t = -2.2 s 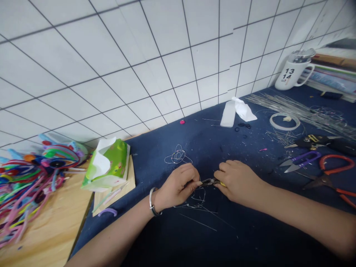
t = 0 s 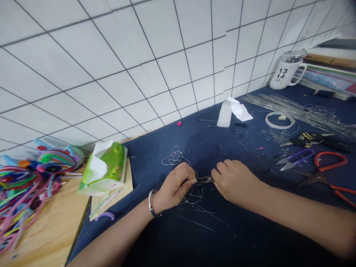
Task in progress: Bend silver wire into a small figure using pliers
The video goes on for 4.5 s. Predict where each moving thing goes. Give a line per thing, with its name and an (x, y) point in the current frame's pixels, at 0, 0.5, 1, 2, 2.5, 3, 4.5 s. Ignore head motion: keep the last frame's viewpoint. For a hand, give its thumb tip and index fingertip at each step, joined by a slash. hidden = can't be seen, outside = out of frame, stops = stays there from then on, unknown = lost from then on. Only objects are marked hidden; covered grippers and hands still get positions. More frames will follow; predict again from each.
yellow-handled pliers: (209, 179) (209, 180) (209, 179) (216, 169) (214, 171) (219, 170) (220, 162)
looped silver wire figure: (195, 193) (194, 193) (194, 192) (190, 191) (192, 189) (198, 188) (192, 185)
left hand: (194, 181)/(194, 185) (194, 181)/(194, 184) (193, 180)/(194, 185) (192, 176)/(193, 179) (193, 178)/(194, 176) (194, 178)/(194, 178) (191, 179)/(190, 171)
right hand: (218, 178)/(219, 179) (216, 180)/(219, 179) (216, 179)/(218, 179) (223, 170)/(225, 168) (220, 170)/(223, 170) (228, 168)/(229, 169) (227, 162)/(228, 161)

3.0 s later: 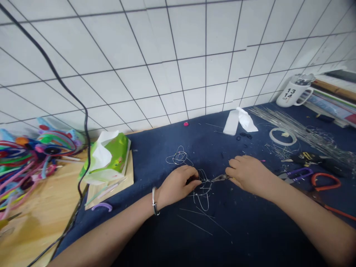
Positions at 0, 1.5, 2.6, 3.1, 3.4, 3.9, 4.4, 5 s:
yellow-handled pliers: (224, 177) (226, 170) (223, 174) (223, 174) (223, 172) (225, 169) (214, 179) (215, 177)
left hand: (200, 181)/(199, 181) (200, 183)/(199, 175) (203, 184)/(202, 176) (203, 187)/(200, 178) (201, 180)/(201, 178) (190, 167)/(194, 171) (193, 171)/(197, 176) (198, 176)/(201, 179)
right hand: (232, 176)/(234, 177) (233, 171)/(234, 170) (229, 175)/(232, 176) (227, 175)/(230, 176) (228, 174)/(231, 175) (226, 173)/(226, 171) (210, 187)/(212, 178) (213, 186)/(211, 167)

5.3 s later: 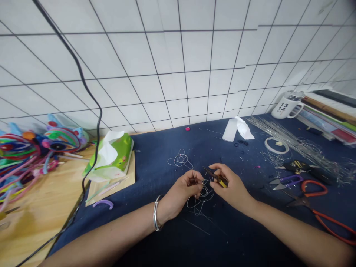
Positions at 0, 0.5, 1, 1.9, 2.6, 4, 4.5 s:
yellow-handled pliers: (216, 178) (212, 187) (219, 180) (220, 180) (219, 181) (217, 188) (219, 177)
left hand: (203, 187)/(203, 181) (201, 185)/(202, 180) (202, 187)/(204, 180) (205, 189)/(207, 185) (206, 191)/(208, 177) (196, 175)/(198, 180) (197, 181)/(199, 183)
right hand: (214, 184)/(211, 169) (212, 193)/(210, 186) (216, 184)/(215, 183) (216, 183)/(216, 183) (214, 185)/(214, 185) (212, 191)/(211, 189) (214, 181)/(213, 182)

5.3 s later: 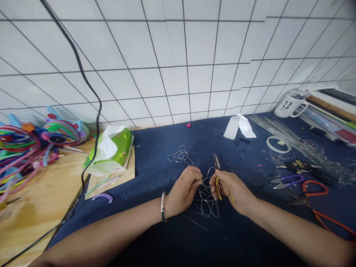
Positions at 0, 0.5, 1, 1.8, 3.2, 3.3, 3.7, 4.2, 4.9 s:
yellow-handled pliers: (218, 174) (224, 180) (216, 187) (217, 174) (207, 196) (210, 194) (222, 176) (218, 176) (218, 178)
looped silver wire figure: (207, 194) (204, 193) (206, 198) (208, 198) (201, 188) (201, 188) (202, 185) (202, 188) (202, 191)
left hand: (199, 182)/(203, 182) (198, 177)/(199, 179) (198, 178)/(200, 181) (198, 181)/(201, 183) (195, 173)/(197, 175) (195, 172)/(196, 175) (194, 171)/(195, 173) (196, 173)/(197, 178) (195, 174)/(197, 178)
right hand: (219, 172)/(213, 183) (215, 187)/(216, 178) (215, 189)/(211, 186) (215, 177)/(210, 178) (216, 192)/(211, 189) (215, 193)/(211, 190) (216, 182)/(213, 181) (216, 178)/(214, 178) (216, 181)/(216, 187)

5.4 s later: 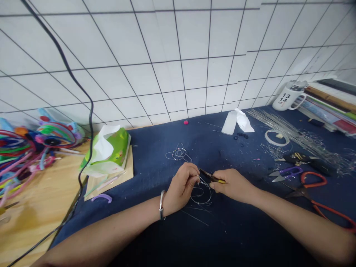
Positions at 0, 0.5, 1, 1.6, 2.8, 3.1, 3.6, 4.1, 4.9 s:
looped silver wire figure: (201, 193) (201, 193) (200, 192) (199, 191) stops
left hand: (197, 177)/(199, 180) (196, 175)/(199, 178) (195, 175)/(198, 180) (194, 175)/(197, 176) (193, 172)/(196, 169) (194, 172)/(196, 169) (196, 174)/(198, 174) (197, 174)/(199, 174) (194, 172)/(196, 172)
right hand: (213, 185)/(219, 188) (212, 185)/(212, 188) (213, 182)/(214, 187) (215, 183)/(217, 188) (213, 184)/(215, 188) (214, 183)/(215, 187) (214, 183)/(215, 186) (213, 181)/(215, 186) (220, 185)/(224, 183)

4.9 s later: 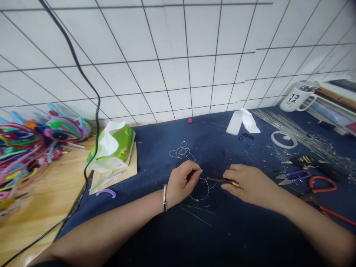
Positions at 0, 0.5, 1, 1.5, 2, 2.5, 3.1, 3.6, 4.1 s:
left hand: (199, 172)/(201, 172) (200, 172)/(202, 172) (203, 177)/(204, 170) (202, 176)/(202, 172) (203, 178)/(204, 174) (202, 174)/(205, 172) (199, 172)/(203, 173) (200, 175)/(203, 173) (202, 179)/(203, 175)
right hand: (226, 186)/(229, 184) (222, 188)/(225, 186) (226, 182)/(230, 181) (226, 182)/(230, 181) (227, 180)/(231, 179) (227, 180)/(231, 178) stops

